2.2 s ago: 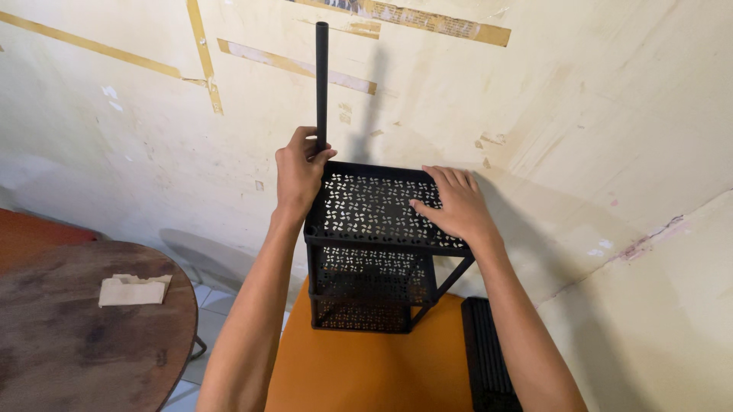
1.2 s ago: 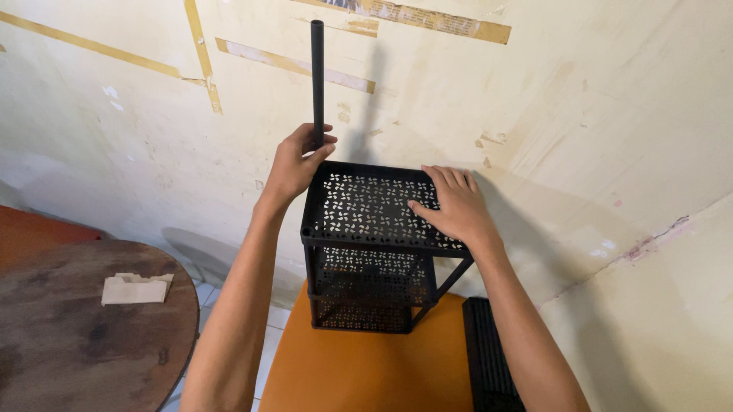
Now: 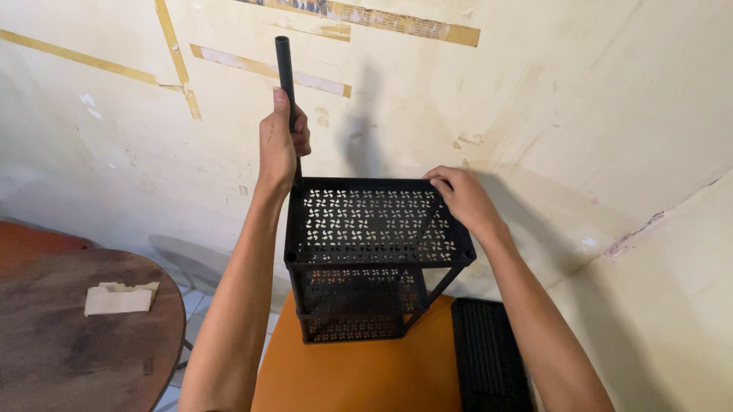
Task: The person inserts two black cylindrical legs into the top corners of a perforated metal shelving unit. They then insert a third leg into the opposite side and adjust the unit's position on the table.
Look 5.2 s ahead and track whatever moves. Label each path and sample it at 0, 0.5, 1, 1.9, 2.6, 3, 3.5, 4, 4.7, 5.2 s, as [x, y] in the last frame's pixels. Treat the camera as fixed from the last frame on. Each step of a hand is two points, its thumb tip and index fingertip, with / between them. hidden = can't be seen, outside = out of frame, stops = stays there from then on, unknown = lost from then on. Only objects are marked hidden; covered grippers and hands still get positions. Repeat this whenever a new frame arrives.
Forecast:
black cylindrical leg: [290, 110] [311, 105] [314, 117] [312, 117] [302, 101] [307, 102] [305, 107] [302, 109] stops
black perforated shelving unit: [368, 256] [383, 253] [393, 258] [390, 258] [384, 249] [384, 248] [385, 251] [384, 250] [392, 253] [390, 253]
left hand: [273, 92]/[293, 133] [305, 101]/[327, 116] [294, 94]/[314, 140] [301, 97]/[311, 139] [299, 98]/[306, 136] [308, 107]/[324, 127] [328, 154]/[310, 152] [323, 159]/[316, 151] [325, 166]/[322, 154] [321, 160]/[317, 150]
right hand: [435, 182]/[428, 183] [424, 199]/[434, 171] [433, 191]/[430, 174] [435, 178]/[431, 175] [428, 175]/[424, 172] [424, 184]/[426, 173] [425, 186]/[426, 175] [422, 188]/[424, 174] [431, 179]/[428, 172] [419, 207]/[423, 169]

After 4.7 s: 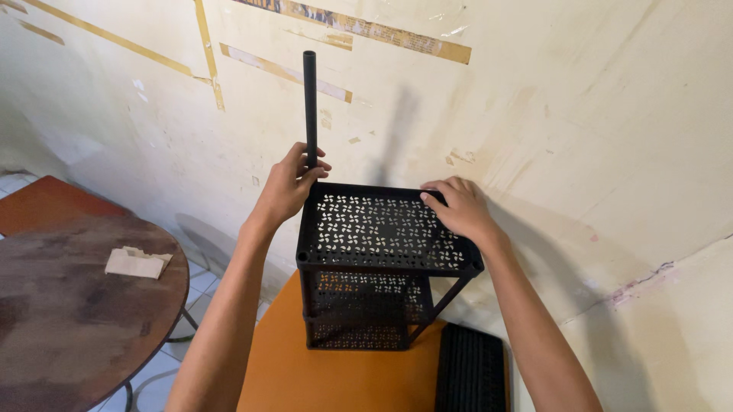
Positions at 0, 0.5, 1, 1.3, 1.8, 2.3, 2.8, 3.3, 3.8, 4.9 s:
left hand: [319, 169]/[318, 157] [316, 163]/[314, 153] [318, 126]/[316, 121] [312, 106]/[319, 135] [306, 104]/[312, 138] [299, 83]/[301, 126] [304, 97]/[312, 131] [308, 106]/[317, 137] [299, 105]/[305, 142] [301, 125]/[314, 153]
right hand: [424, 197]/[425, 190] [405, 222]/[418, 186] [403, 227]/[419, 184] [402, 227]/[419, 185] [402, 227]/[419, 187] stops

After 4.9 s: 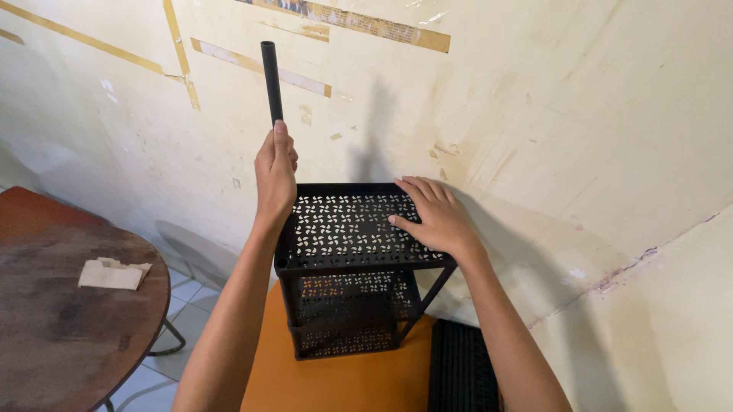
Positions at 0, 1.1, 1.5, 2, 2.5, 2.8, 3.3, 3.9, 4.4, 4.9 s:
left hand: [277, 125]/[293, 154] [265, 101]/[277, 138] [273, 117]/[288, 145] [262, 114]/[271, 156] [264, 111]/[278, 144] [264, 114]/[282, 149] [257, 110]/[274, 154] [260, 106]/[272, 147] [267, 110]/[289, 147] [265, 109]/[295, 136]

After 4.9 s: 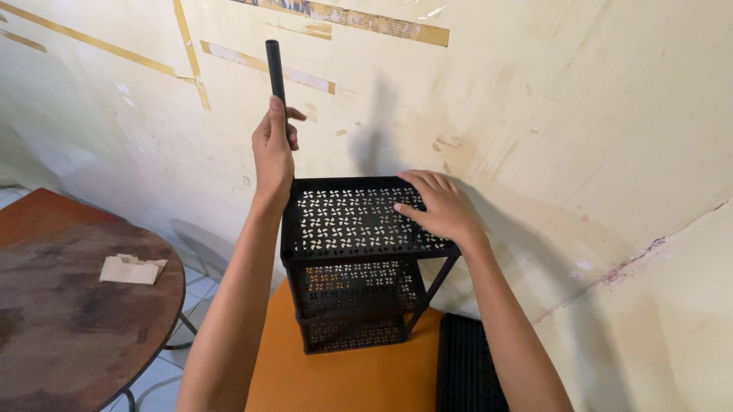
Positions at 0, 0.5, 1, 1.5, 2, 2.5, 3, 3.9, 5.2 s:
black cylindrical leg: [281, 111] [277, 114] [279, 112] [280, 110] [279, 114] [296, 109] [296, 106] [294, 110] [289, 109]
left hand: [272, 100]/[301, 127] [260, 96]/[279, 137] [270, 107]/[288, 139] [278, 124]/[301, 133] [289, 156]/[287, 141] [306, 154]/[301, 134] [309, 144]/[306, 128] [301, 161]/[304, 147] [304, 158]/[297, 146]
right hand: [394, 207]/[402, 174] [396, 209]/[401, 174] [394, 208]/[401, 175] [396, 206]/[401, 173] [397, 209]/[402, 176] [408, 211]/[421, 175] [402, 210]/[415, 175] stops

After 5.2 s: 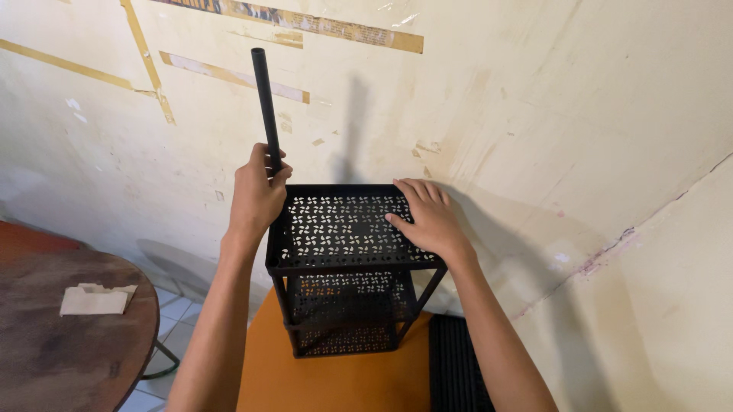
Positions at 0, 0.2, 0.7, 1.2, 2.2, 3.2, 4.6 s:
left hand: [287, 169]/[279, 156] [277, 120]/[271, 113] [241, 67]/[260, 112] [274, 112]/[281, 149] [277, 91]/[274, 132] [282, 126]/[277, 159] [253, 111]/[274, 139]

